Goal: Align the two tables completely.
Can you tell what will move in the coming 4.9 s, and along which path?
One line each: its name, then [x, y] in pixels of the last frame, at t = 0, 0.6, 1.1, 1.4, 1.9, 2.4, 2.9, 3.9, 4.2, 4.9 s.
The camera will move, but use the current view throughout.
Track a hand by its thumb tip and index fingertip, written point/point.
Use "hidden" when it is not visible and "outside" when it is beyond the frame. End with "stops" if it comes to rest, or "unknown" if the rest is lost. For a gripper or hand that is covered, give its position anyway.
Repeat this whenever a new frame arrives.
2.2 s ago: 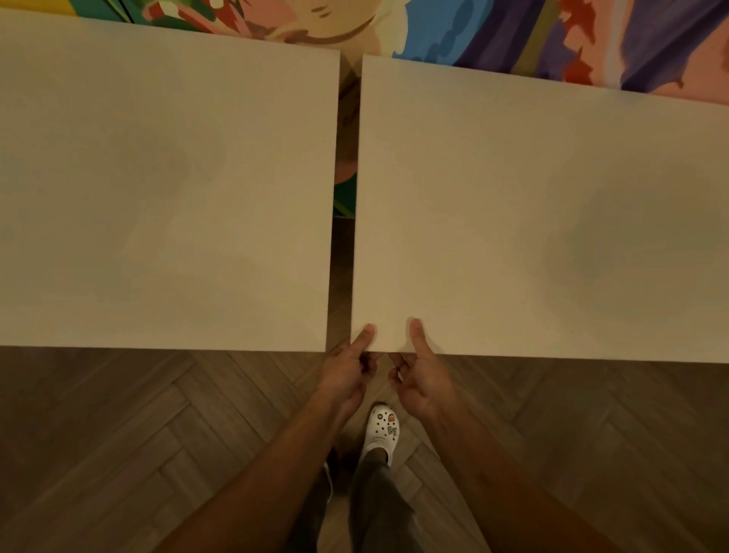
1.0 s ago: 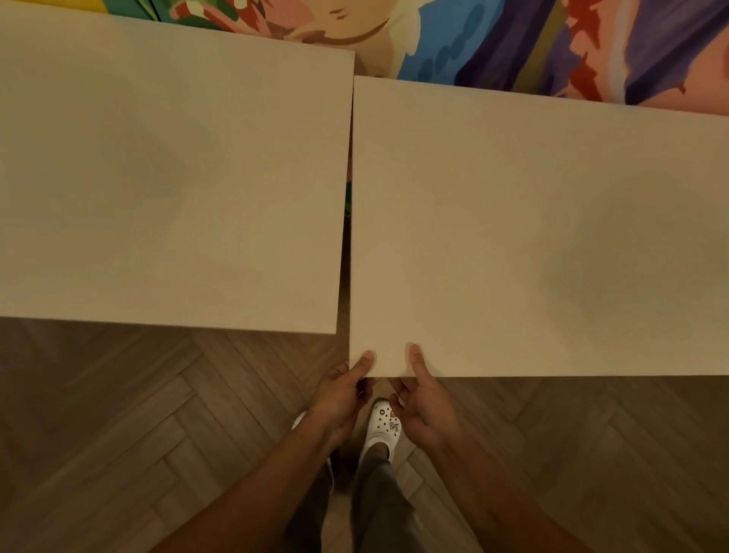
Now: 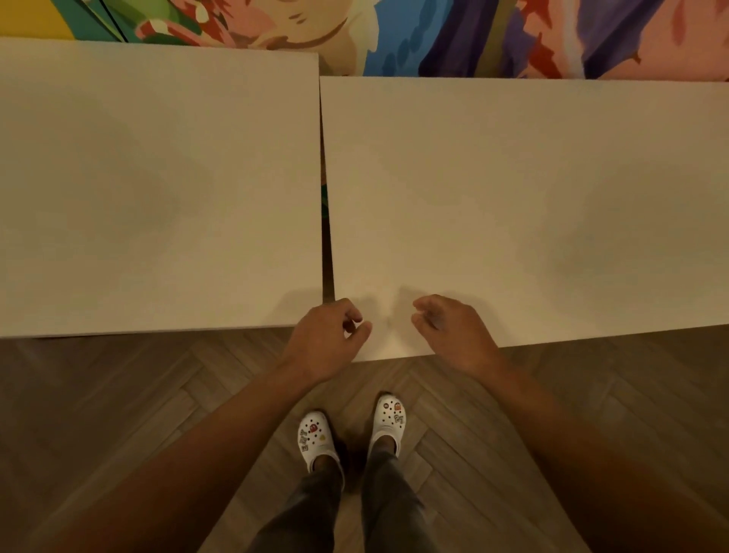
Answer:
white rectangular table: [533, 211] [547, 212] [549, 213] [555, 221] [545, 225] [543, 213] [539, 206] [537, 198] [546, 198] [561, 189]
left hand: [369, 321]/[360, 320] [397, 324]/[382, 295] [410, 318]/[386, 291] [412, 326]/[386, 291] [407, 319]/[388, 289] [404, 299]/[386, 269] [403, 289]/[384, 258] [399, 283]/[381, 252] [417, 279]/[385, 250] [570, 290]/[540, 256]
right hand: [413, 317]/[412, 305] [461, 306]/[476, 273] [473, 302]/[485, 267] [501, 317]/[508, 276] [509, 314]/[510, 278] [505, 301]/[507, 266] [502, 291]/[503, 259] [501, 286]/[502, 254] [509, 286]/[508, 256] [692, 289]/[688, 258]

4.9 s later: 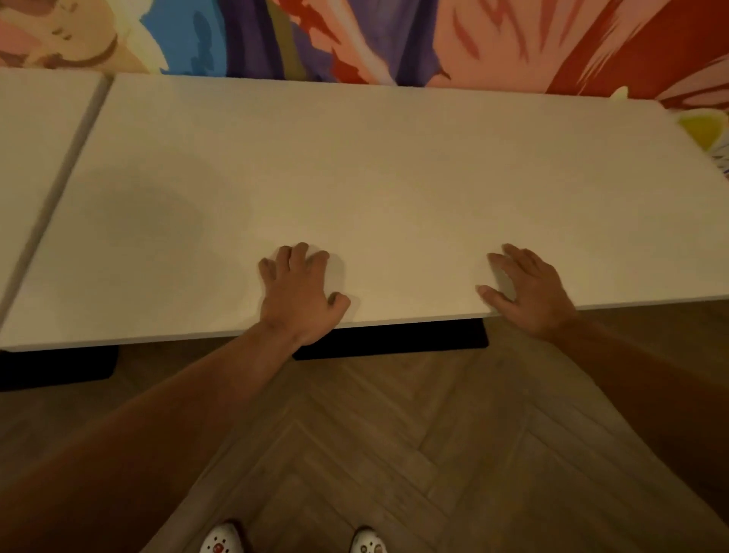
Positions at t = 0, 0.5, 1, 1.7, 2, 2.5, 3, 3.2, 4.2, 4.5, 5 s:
white rectangular table: [382, 196] [401, 197] [401, 195] [410, 197] [405, 205] [405, 205] [405, 205] [405, 205] [389, 212] stops
left hand: [341, 294]/[321, 260] [419, 284]/[382, 245] [421, 278]/[386, 241] [422, 281]/[388, 243] [381, 273]/[371, 245] [279, 265]/[273, 251] [145, 293]/[149, 298] [80, 302]/[93, 329] [58, 321]/[75, 326] [58, 321]/[80, 328] [43, 332]/[72, 339]
right hand: [484, 286]/[493, 255] [536, 284]/[543, 256] [539, 282]/[544, 254] [541, 282]/[545, 254] [535, 279]/[540, 255] [420, 249]/[422, 219] [218, 284]/[238, 285] [113, 292]/[142, 328] [121, 316]/[122, 332] [122, 316]/[122, 329] [112, 323]/[116, 337]

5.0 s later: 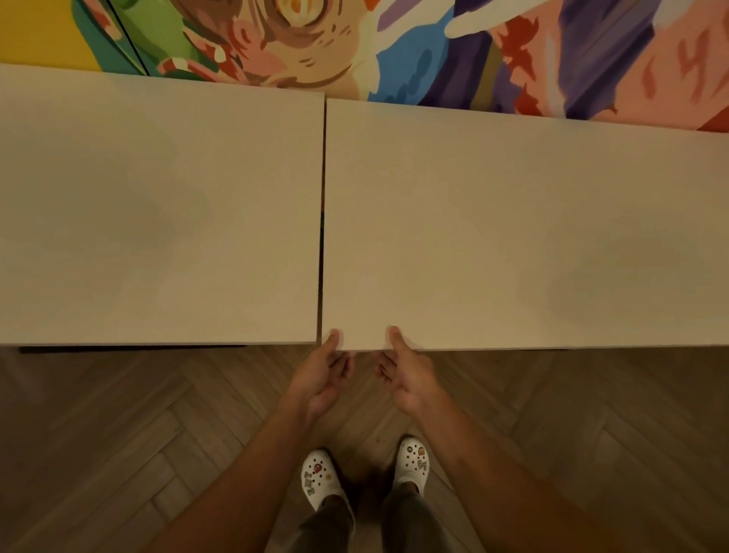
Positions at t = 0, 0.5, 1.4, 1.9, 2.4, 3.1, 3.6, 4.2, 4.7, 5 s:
white rectangular table: [529, 230] [512, 235] [519, 238] [515, 238] [512, 236] [516, 236] [516, 233] [533, 233] stops
left hand: [343, 331]/[350, 337] [321, 327]/[331, 335] [344, 344]/[344, 350] [344, 341]/[348, 344] [356, 339]/[354, 345] [351, 333]/[350, 337] [337, 325]/[345, 334] [371, 314]/[365, 316] [405, 324]/[395, 299] [427, 334]/[414, 302]
right hand: [387, 328]/[380, 338] [366, 322]/[357, 330] [366, 331]/[354, 335] [405, 325]/[389, 335] [441, 322]/[431, 328] [438, 320]/[428, 326] [414, 325]/[402, 337] [449, 313]/[447, 306] [524, 312]/[529, 294] [562, 302]/[573, 278]

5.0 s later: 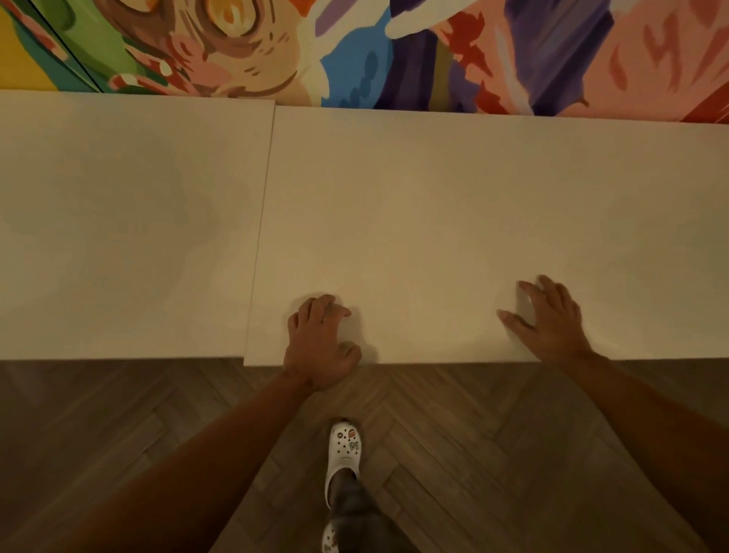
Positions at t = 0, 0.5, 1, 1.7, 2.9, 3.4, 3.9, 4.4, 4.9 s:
white rectangular table: [496, 237] [504, 237] [518, 236] [516, 232] [502, 228] [499, 228] [507, 229] [518, 232] [518, 232]
left hand: [354, 348]/[346, 315] [401, 336]/[378, 300] [405, 328]/[380, 297] [418, 338]/[383, 303] [404, 318]/[378, 291] [408, 321]/[378, 291] [412, 325]/[378, 293] [401, 338]/[380, 306] [304, 342]/[309, 361]
right hand: [503, 313]/[522, 286] [535, 317]/[549, 284] [543, 313]/[554, 283] [572, 332]/[585, 297] [574, 323]/[578, 296] [575, 324]/[578, 295] [564, 319]/[573, 299] [528, 342]/[530, 327] [395, 331]/[384, 359]

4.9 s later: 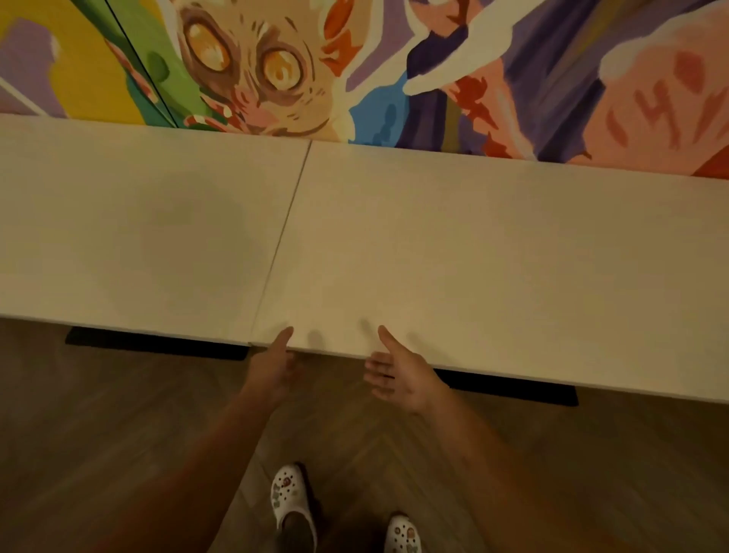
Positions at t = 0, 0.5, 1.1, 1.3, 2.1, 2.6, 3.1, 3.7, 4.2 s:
white rectangular table: [507, 262] [486, 265] [486, 263] [490, 263] [524, 263] [524, 263] [524, 263] [531, 257] [520, 253]
left hand: [297, 332]/[299, 350] [275, 322]/[283, 331] [272, 329]/[280, 334] [268, 331]/[275, 337] [355, 336]/[350, 325] [484, 356]/[474, 334] [542, 339]/[526, 310] [556, 361]/[527, 323] [554, 363]/[524, 322]
right hand: [376, 328]/[366, 358] [308, 329]/[307, 339] [310, 332]/[302, 345] [305, 331]/[301, 342] [413, 330]/[416, 320] [593, 361]/[588, 344] [656, 354]/[658, 328] [665, 367]/[662, 335] [665, 368]/[662, 339]

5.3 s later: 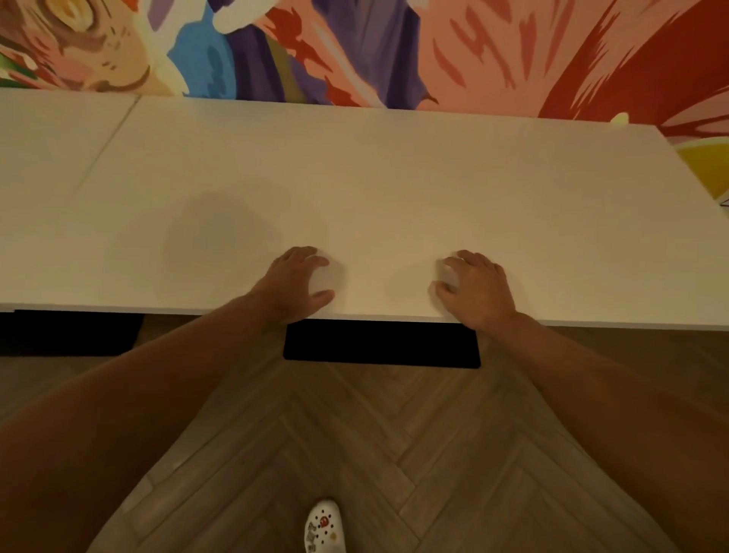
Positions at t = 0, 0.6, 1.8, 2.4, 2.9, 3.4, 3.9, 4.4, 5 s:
white rectangular table: [393, 208] [393, 208] [393, 208] [393, 208] [393, 208] [393, 208] [145, 164] [154, 169] [136, 162]
white rectangular table: [46, 177] [46, 177] [46, 177] [46, 177] [46, 177] outside outside outside outside
left hand: [333, 294]/[325, 261] [196, 264]/[195, 243] [30, 216]/[42, 200] outside outside outside outside outside/[9, 310] outside
right hand: [439, 284]/[446, 264] [315, 240]/[318, 225] [66, 190]/[80, 183] [16, 217]/[40, 212] outside outside [7, 284]/[19, 296] [16, 287]/[25, 304] outside

